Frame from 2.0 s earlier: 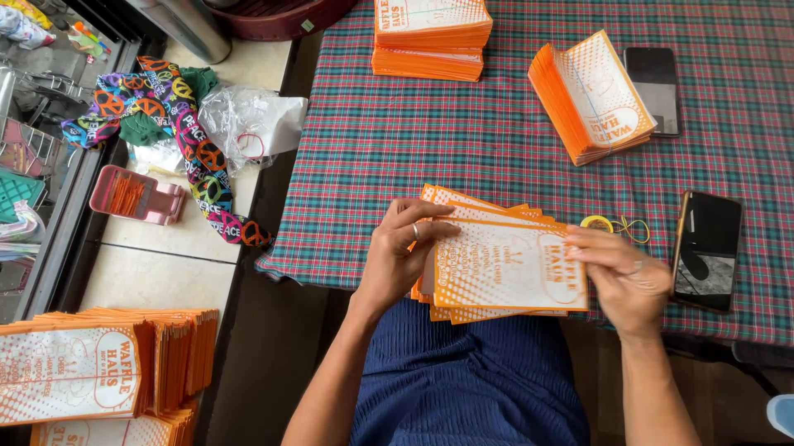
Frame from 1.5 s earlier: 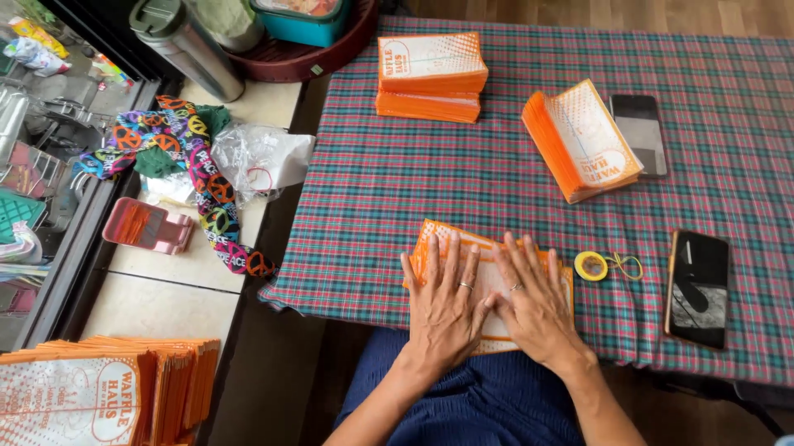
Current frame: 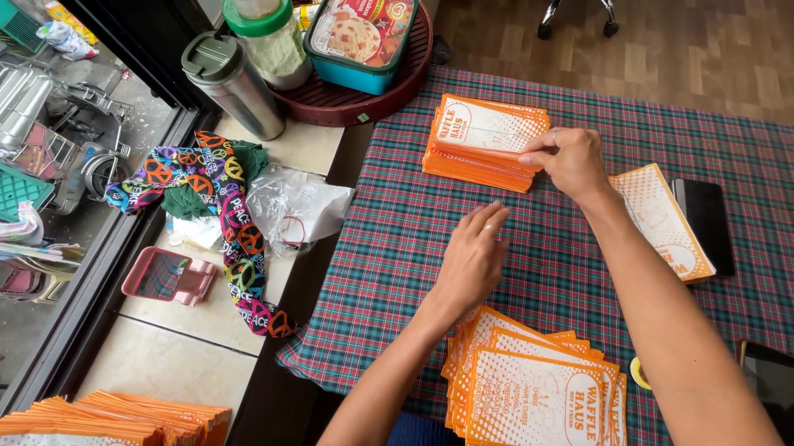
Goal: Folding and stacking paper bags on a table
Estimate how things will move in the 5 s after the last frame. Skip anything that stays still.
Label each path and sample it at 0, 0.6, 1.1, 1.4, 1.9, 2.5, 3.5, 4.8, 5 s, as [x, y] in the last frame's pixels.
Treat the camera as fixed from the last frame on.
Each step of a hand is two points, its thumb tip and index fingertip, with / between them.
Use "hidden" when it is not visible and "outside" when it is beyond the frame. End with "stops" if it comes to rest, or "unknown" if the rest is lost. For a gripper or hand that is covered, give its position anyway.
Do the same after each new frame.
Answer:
orange and white paper bag: [490, 129] [479, 159] [564, 254] [605, 371] [641, 413] outside [342, 351] [384, 354] [521, 404]
orange and white paper bag: hidden hidden hidden hidden hidden hidden hidden [538, 379] [532, 361]
left hand: [503, 239]/[510, 212] [524, 208]/[533, 184] [547, 307]/[545, 279] [518, 348]/[526, 345] [543, 404]/[564, 426] [530, 410]/[536, 409] [284, 349]/[286, 368] [317, 360]/[322, 369] [440, 371]/[442, 386]
right hand: [521, 157]/[523, 147] [503, 180]/[498, 183] [571, 290]/[568, 287] [622, 332]/[657, 285] [655, 372]/[682, 352] outside/[733, 389] [615, 411]/[608, 416] [619, 401]/[590, 402] outside/[622, 372]

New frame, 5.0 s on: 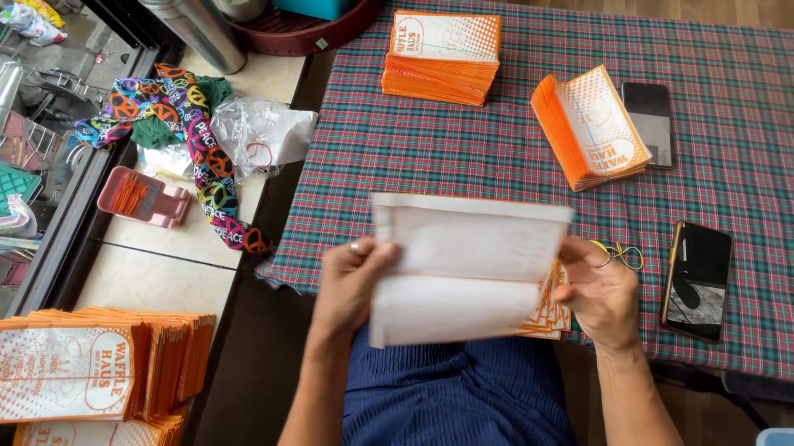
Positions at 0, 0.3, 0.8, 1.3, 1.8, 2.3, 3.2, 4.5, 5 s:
orange and white paper bag: [465, 269] [506, 279] [489, 281] [489, 281] [489, 281] [489, 281] hidden hidden hidden
orange and white paper bag: [485, 249] [476, 224] [476, 224] [476, 224] [476, 224] hidden hidden hidden hidden
orange and white paper bag: [445, 36] [445, 36] [445, 36] [442, 35] [407, 70] [504, 122] [494, 257] [482, 276] [338, 267]
left hand: [393, 248]/[396, 262] [441, 242]/[459, 241] [429, 149]/[457, 135] [467, 126]/[461, 86] [461, 127]/[456, 112] [481, 222]/[445, 146] [439, 233]/[444, 244] [407, 246]/[419, 261] [263, 236]/[282, 245]
right hand: [556, 295]/[555, 236] [562, 269]/[550, 269] [469, 64]/[467, 47] [447, 60]/[451, 65] [453, 66]/[450, 68] [525, 144]/[545, 130] [549, 246]/[572, 231] [537, 263]/[547, 247] [569, 275]/[554, 262]

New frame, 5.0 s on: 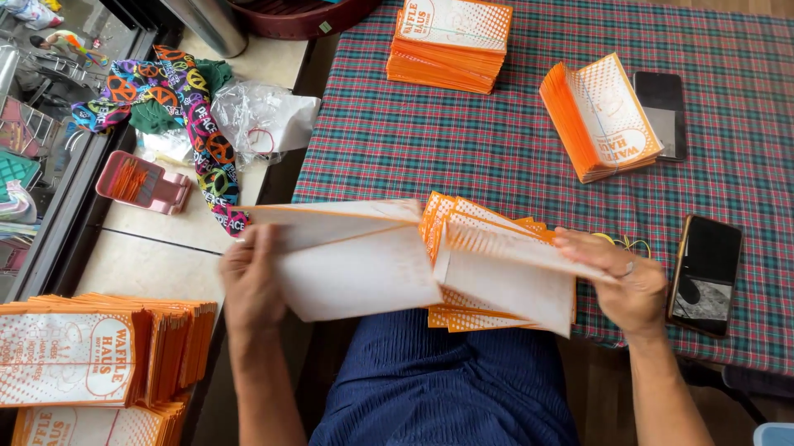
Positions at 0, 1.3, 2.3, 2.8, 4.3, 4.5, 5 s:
orange and white paper bag: [345, 256] [504, 241] [515, 241] [515, 241] hidden hidden hidden
orange and white paper bag: [511, 275] [523, 287] [523, 287] [523, 287] hidden hidden hidden
orange and white paper bag: [454, 22] [454, 22] [452, 59] [459, 14] [354, 217] [311, 214] [495, 254]
left hand: [269, 224]/[287, 233] [430, 203]/[458, 206] [484, 138]/[494, 110] [494, 137]/[476, 101] [295, 200]/[299, 211] [249, 212]/[257, 204] [430, 234]/[433, 243]
right hand: [582, 267]/[566, 254] [509, 80]/[506, 60] [480, 97]/[475, 105] [539, 82]/[545, 76] [592, 228]/[592, 221] [560, 253]/[543, 255] [563, 252]/[580, 239]

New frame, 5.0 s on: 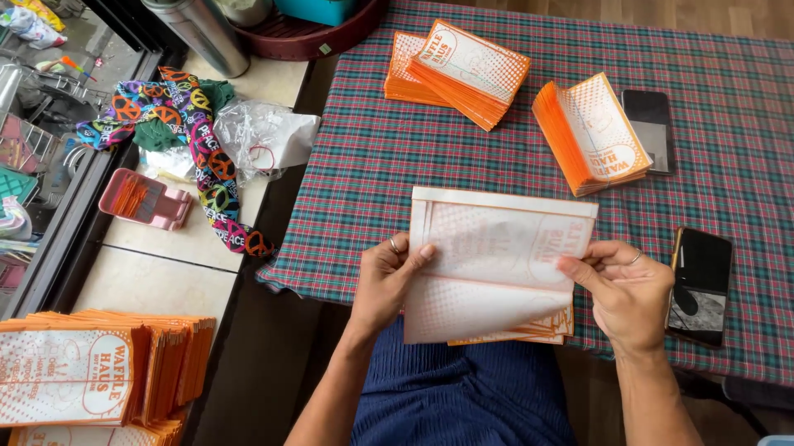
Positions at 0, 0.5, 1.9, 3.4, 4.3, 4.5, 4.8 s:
orange and white paper bag: [494, 266] [320, 227] [495, 295] [495, 295] hidden hidden hidden
orange and white paper bag: [473, 59] [473, 59] [462, 60] [505, 153] [354, 256] [304, 240] [475, 295]
left hand: [430, 248]/[434, 256] [260, 226]/[272, 230] [465, 154]/[494, 123] [429, 190]/[441, 201] [293, 227]/[299, 236] [232, 241]/[238, 244] [412, 252]/[413, 262]
right hand: [561, 264]/[578, 251] [572, 261]/[566, 259] [501, 96]/[495, 90] [607, 239]/[577, 224] [574, 253]/[573, 244] [549, 265]/[532, 270] [573, 278]/[561, 238]

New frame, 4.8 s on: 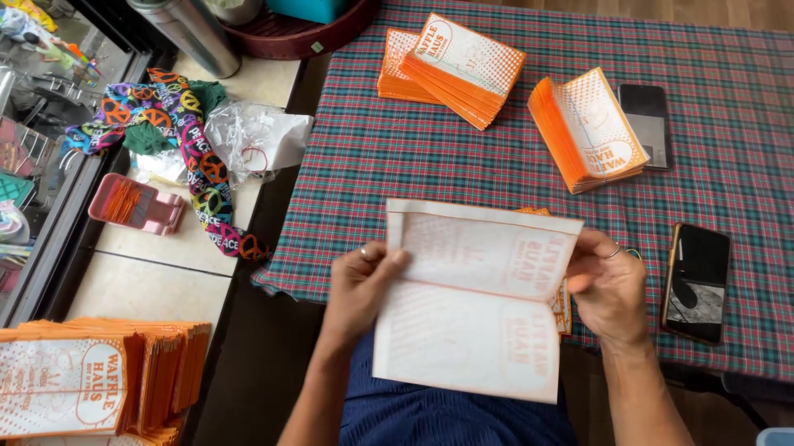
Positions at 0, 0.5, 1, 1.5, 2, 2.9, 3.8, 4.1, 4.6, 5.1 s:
orange and white paper bag: [474, 297] [400, 275] [423, 266] [493, 274] stops
orange and white paper bag: [468, 55] [468, 55] [468, 55] [468, 55] [468, 55] [468, 55] [473, 48] stops
left hand: [409, 255]/[410, 264] [346, 245]/[353, 252] [346, 247]/[350, 258] [422, 245]/[452, 243] [450, 158]/[473, 127] [485, 160]/[498, 131] [483, 127]/[493, 83] [477, 125]/[494, 83] [482, 105]/[486, 86] [491, 86]/[491, 88]
right hand: [573, 278]/[560, 238] [592, 255]/[604, 240] [569, 264]/[553, 247] [574, 243]/[547, 250] [489, 103]/[495, 88] [485, 103]/[479, 100] [515, 46]/[521, 42] [517, 33]/[521, 30] stops

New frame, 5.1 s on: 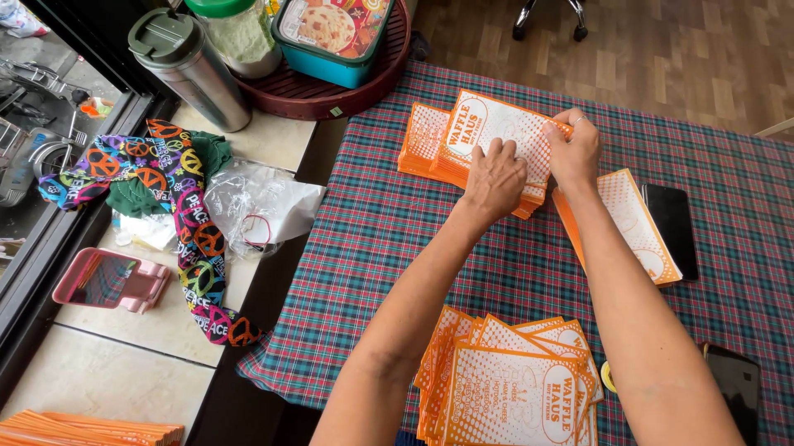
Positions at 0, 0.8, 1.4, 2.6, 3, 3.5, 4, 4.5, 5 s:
orange and white paper bag: [506, 136] [559, 115] [586, 308] outside outside outside [342, 416] outside [304, 341]
orange and white paper bag: hidden hidden hidden hidden hidden [553, 421] [517, 413] hidden hidden
left hand: [517, 176]/[516, 176] [525, 194]/[523, 186] [573, 327]/[590, 294] outside/[564, 393] [530, 432]/outside [444, 404]/[445, 415] [260, 384]/[259, 404] [439, 408]/[442, 414] [205, 344]/[207, 350]
right hand: [549, 125]/[551, 124] [611, 109]/[622, 108] [645, 258]/[654, 234] outside [668, 445]/[692, 418] [615, 416]/[630, 378] [581, 412]/[551, 413] [599, 427]/[612, 400] [580, 426]/[551, 437]

